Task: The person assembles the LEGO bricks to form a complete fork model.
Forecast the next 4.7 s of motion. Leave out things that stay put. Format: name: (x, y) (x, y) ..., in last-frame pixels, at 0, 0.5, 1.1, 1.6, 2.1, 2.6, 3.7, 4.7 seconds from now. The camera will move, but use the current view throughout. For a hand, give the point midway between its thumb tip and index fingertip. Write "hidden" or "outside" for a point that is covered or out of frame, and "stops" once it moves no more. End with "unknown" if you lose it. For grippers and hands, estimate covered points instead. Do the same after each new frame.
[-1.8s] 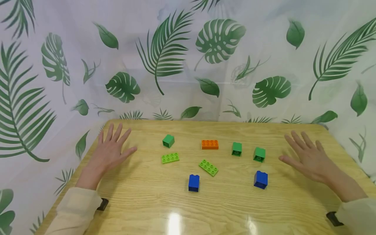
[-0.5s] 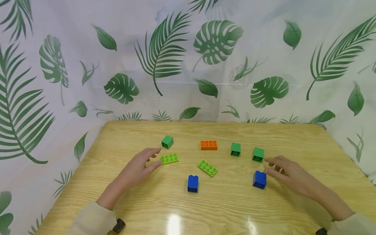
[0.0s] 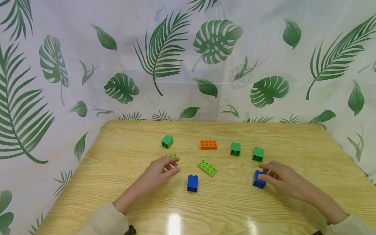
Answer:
blue square brick: (193, 183) (193, 183) (192, 184) (193, 184) (192, 188) (191, 191) (189, 189) (189, 189)
blue square brick: (259, 180) (259, 179) (258, 179) (258, 181) (257, 185) (256, 188) (245, 188) (206, 181)
left hand: (186, 160) (195, 166) (199, 173) (199, 175) (199, 179) (196, 185) stops
right hand: (258, 166) (257, 170) (256, 171) (254, 175) (252, 179) (253, 185) (243, 184) (209, 176)

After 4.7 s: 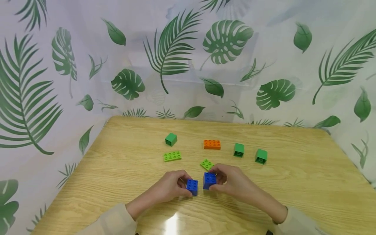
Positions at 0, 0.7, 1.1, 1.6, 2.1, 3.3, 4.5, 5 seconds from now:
blue square brick: (192, 187) (191, 189) (192, 191) (192, 191) (192, 191) (193, 191) (192, 190) (181, 186)
blue square brick: (210, 181) (195, 180) (193, 181) (193, 181) (192, 181) (193, 181) (191, 181) (179, 176)
left hand: (198, 183) (197, 184) (197, 184) (197, 184) (198, 184) (198, 182) (197, 182) (186, 180)
right hand: (213, 176) (199, 176) (198, 176) (198, 178) (198, 179) (199, 179) (200, 177) (218, 163)

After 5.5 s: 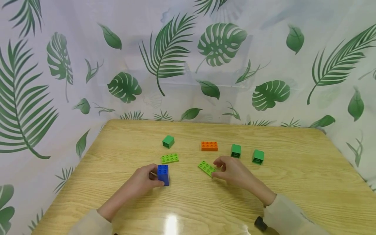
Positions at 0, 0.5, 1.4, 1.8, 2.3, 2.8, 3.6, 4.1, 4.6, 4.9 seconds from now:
blue square brick: (164, 181) (150, 171) (139, 164) stops
blue square brick: (163, 172) (147, 163) (136, 156) stops
lime green flat plate: (207, 168) (208, 169) (208, 167) (207, 168) (208, 168) (208, 168) (209, 169) (214, 172) (220, 177) (223, 181)
lime green flat plate: (170, 159) (170, 159) (170, 159) (170, 159) (170, 159) (171, 158) (171, 160) (176, 167) (183, 175) (189, 180)
left hand: (171, 174) (158, 166) (148, 154) (144, 137) (173, 143) (181, 152) (180, 156) (185, 163) (192, 171) (198, 175)
right hand: (216, 166) (214, 164) (211, 165) (211, 165) (211, 165) (211, 165) (212, 166) (217, 169) (222, 174) (225, 178)

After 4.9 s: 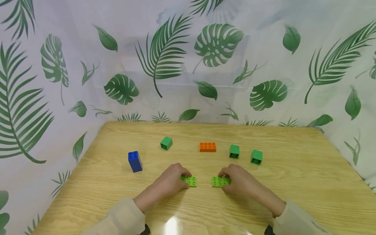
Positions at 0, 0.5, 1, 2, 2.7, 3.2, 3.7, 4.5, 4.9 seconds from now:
lime green flat plate: (222, 182) (223, 187) (220, 190) stops
lime green flat plate: (187, 181) (198, 188) (200, 192) (201, 191) (203, 192) stops
left hand: (196, 176) (204, 183) stops
right hand: (224, 178) (225, 184) (221, 187) (220, 187) (240, 159) (259, 149) (259, 148) (256, 153) (254, 157)

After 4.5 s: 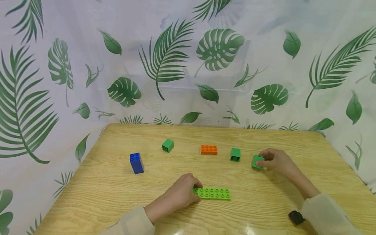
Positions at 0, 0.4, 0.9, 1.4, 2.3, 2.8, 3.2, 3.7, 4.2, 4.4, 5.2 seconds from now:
green square brick: (258, 163) (257, 165) (257, 167) (242, 176) (227, 189) stops
left hand: (206, 188) (206, 188) (208, 189) (215, 189) stops
right hand: (257, 156) (255, 160) (254, 163) (239, 172) (226, 185) (225, 186) (225, 186) (225, 188) (225, 189) (225, 189) (239, 166)

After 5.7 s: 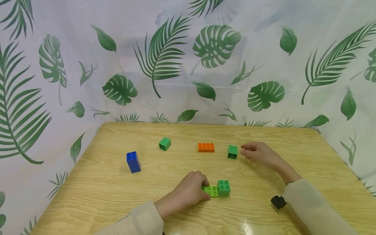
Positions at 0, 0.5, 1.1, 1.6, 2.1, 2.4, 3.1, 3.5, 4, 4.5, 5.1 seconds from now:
green square brick: (233, 152) (233, 152) (232, 155) (232, 159) (232, 159) (232, 159) (218, 167) (210, 180) (208, 186) stops
left hand: (214, 187) (214, 187) (214, 187) (214, 187) (214, 187) (214, 187) (204, 185) (200, 185) stops
right hand: (242, 146) (234, 144) (232, 150) (231, 156) (231, 155) (232, 155) (219, 162) (211, 173) (209, 180) stops

